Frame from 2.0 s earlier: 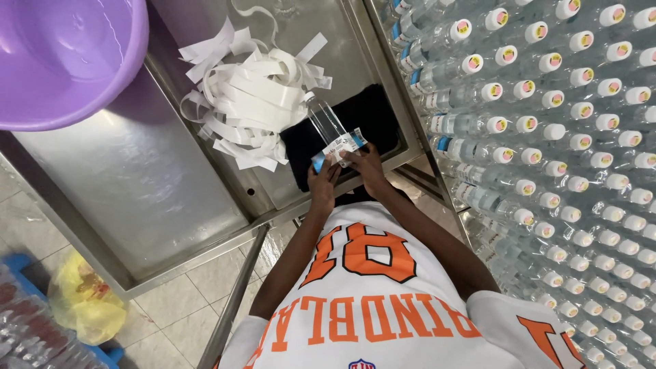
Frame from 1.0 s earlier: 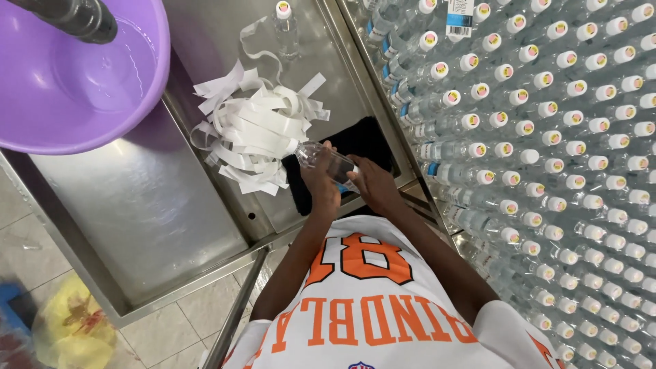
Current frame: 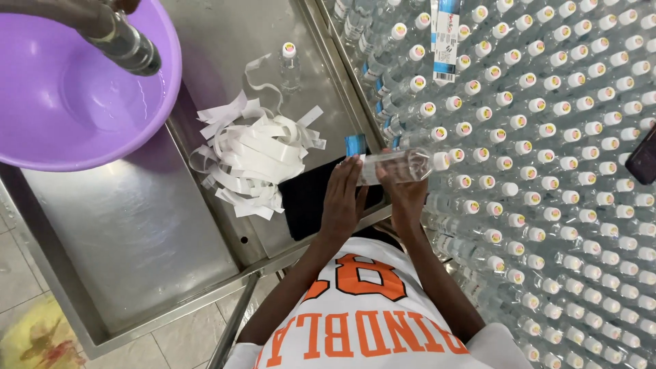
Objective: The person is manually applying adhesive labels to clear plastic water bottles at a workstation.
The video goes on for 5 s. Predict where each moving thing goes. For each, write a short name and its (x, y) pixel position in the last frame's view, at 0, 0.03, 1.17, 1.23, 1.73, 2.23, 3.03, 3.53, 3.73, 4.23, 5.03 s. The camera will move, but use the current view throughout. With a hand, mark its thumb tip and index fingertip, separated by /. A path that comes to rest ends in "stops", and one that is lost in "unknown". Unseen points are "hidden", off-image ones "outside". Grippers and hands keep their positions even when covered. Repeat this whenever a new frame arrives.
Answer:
clear plastic water bottle: (398, 167) (395, 168) outside outside outside outside hidden hidden hidden hidden hidden
clear plastic water bottle: (290, 69) (290, 69) (290, 69) (290, 69) (290, 69) (288, 70) (332, 189) (338, 189) stops
blue and white bottle label: (364, 166) (362, 169) outside outside hidden hidden hidden hidden hidden hidden hidden
blue and white bottle label: (447, 37) (447, 37) (447, 37) (447, 37) (447, 37) (447, 37) (504, 30) (445, 170) (438, 204) (382, 217) (364, 163)
left hand: (368, 184)/(361, 160) (367, 184)/(358, 159) (299, 181)/(275, 160) (299, 181)/(277, 163) (294, 155)/(277, 141) (305, 78)/(277, 58) (343, 172)/(312, 174) (356, 160)/(346, 145) (345, 177)/(338, 149) (352, 170)/(354, 162) (342, 165)/(343, 161)
right hand: (374, 170)/(398, 150) (371, 173)/(395, 151) outside outside unknown

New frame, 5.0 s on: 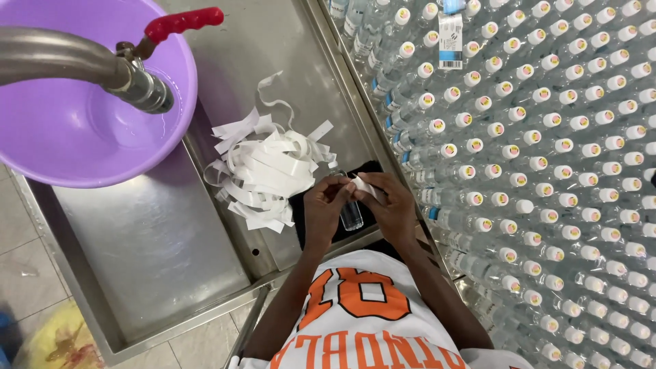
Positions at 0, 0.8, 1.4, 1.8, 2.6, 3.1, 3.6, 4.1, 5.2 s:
blue and white bottle label: (367, 189) (392, 177) (361, 186) (358, 190) (340, 192) (346, 197) (348, 185) (335, 185) (289, 182)
left hand: (349, 184)/(350, 180) (373, 205)/(358, 175) (341, 185)/(332, 174) (345, 189)/(341, 181) (294, 173)/(286, 164) (337, 184)/(324, 166) (353, 198)/(345, 179) (290, 172)/(296, 171) (291, 193)/(273, 184)
right hand: (359, 191)/(363, 174) (393, 166)/(404, 155) (348, 203)/(352, 174) (353, 197)/(358, 176) (366, 210)/(370, 210) (365, 180)/(364, 180) (357, 186)/(355, 182) (368, 185)/(365, 184) (349, 194)/(354, 191)

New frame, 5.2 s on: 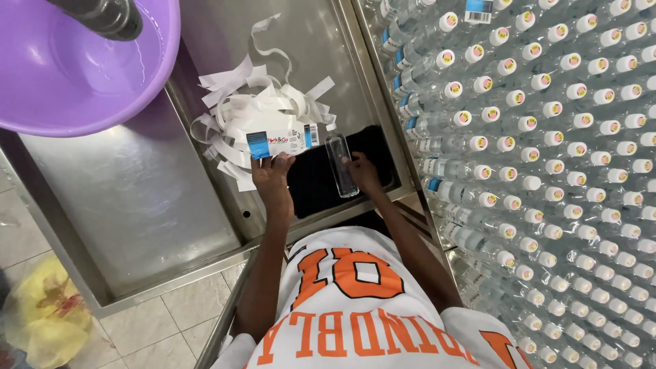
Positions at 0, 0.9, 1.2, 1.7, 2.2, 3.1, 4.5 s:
clear plastic water bottle: (341, 164) (336, 166) (325, 166) (330, 162) (330, 162) (330, 162) (324, 174)
blue and white bottle label: (283, 140) (298, 143) (303, 148) (323, 167) (339, 181) (336, 182) (350, 181)
left hand: (285, 154)/(265, 142) (287, 154)/(271, 143) (290, 156)/(280, 151) (310, 172)/(305, 169) (326, 183)/(311, 187) (324, 184)/(317, 184) (316, 154)/(309, 153)
right hand: (345, 156)/(351, 154) (337, 156)/(355, 145) (322, 161)/(333, 160) (364, 169)/(354, 173) (354, 177)/(352, 177) (349, 177)/(351, 174) (343, 196)/(370, 160)

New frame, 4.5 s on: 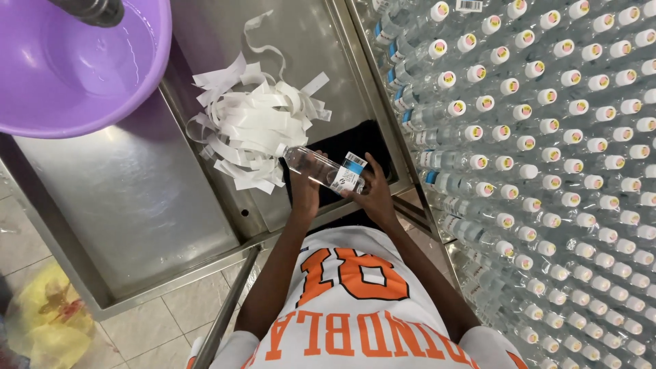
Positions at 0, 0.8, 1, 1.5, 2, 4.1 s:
clear plastic water bottle: (322, 170) (337, 167) (355, 159) (406, 144) (360, 154) hidden
blue and white bottle label: (347, 176) (357, 185) (364, 183) (367, 144) (337, 161) hidden
left hand: (313, 149)/(306, 149) (341, 144)/(329, 140) (382, 164)/(356, 136) (372, 167)/(361, 137) (351, 167)/(334, 147) (295, 120)/(288, 108)
right hand: (340, 190)/(368, 154) (359, 179)/(363, 166) (352, 183)/(369, 138) (375, 148)/(404, 125) (352, 170)/(364, 119) outside

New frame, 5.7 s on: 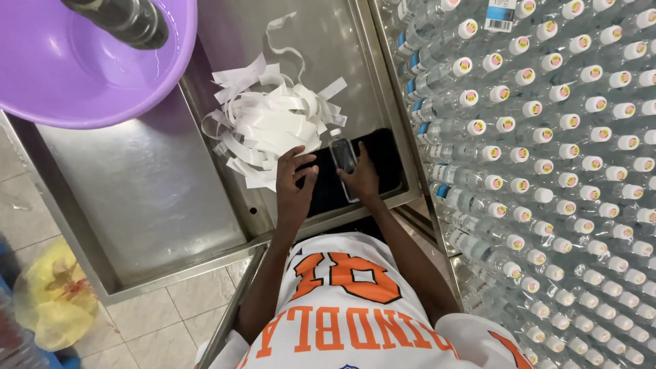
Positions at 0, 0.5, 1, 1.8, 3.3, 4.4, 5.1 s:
clear plastic water bottle: (344, 164) (325, 172) (329, 170) (347, 173) (358, 170) stops
blue and white bottle label: (500, 13) (500, 13) (500, 13) (500, 13) outside (353, 180) (354, 177)
left hand: (314, 168)/(314, 158) (308, 167)/(305, 158) (313, 173)/(304, 165) (331, 175)/(322, 167) (328, 163)/(319, 153) (355, 178)/(351, 166) (357, 176)/(353, 166)
right hand: (337, 172)/(360, 145) (324, 174)/(341, 150) (369, 182)/(370, 171) (360, 180)/(366, 164) (497, 26)/(505, 1) outside (460, 360)/(435, 353)

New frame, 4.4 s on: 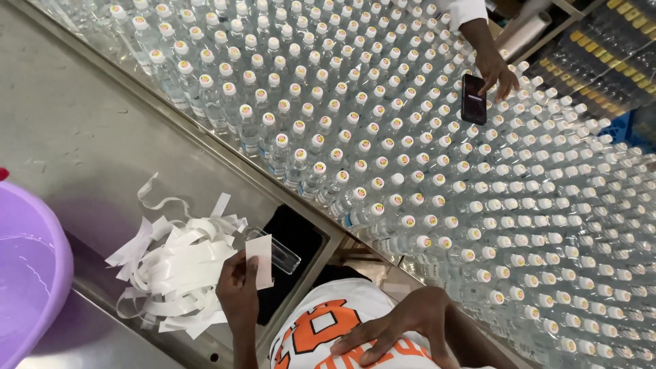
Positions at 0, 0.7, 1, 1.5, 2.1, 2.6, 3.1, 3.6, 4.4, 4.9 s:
blue and white bottle label: (259, 261) (262, 258) (266, 258) (269, 251) (295, 249) (279, 234) (279, 234) (280, 240) (281, 242) (245, 255)
left hand: (255, 259)/(248, 252) (254, 256)/(248, 251) (257, 257)/(250, 250) (262, 248)/(255, 246) (276, 233)/(276, 227) (267, 234)/(264, 227) (268, 235)/(267, 230) (268, 236)/(268, 228) (261, 242)/(260, 229) (228, 241)/(220, 225)
right hand: (448, 367)/(366, 362) (418, 342)/(395, 352) (413, 339)/(395, 339) (399, 327)/(393, 331) (289, 234)/(288, 215) (272, 242)/(270, 218) (275, 240)/(271, 224) (282, 227)/(276, 219) (295, 214)/(294, 213) (292, 220)/(292, 213)

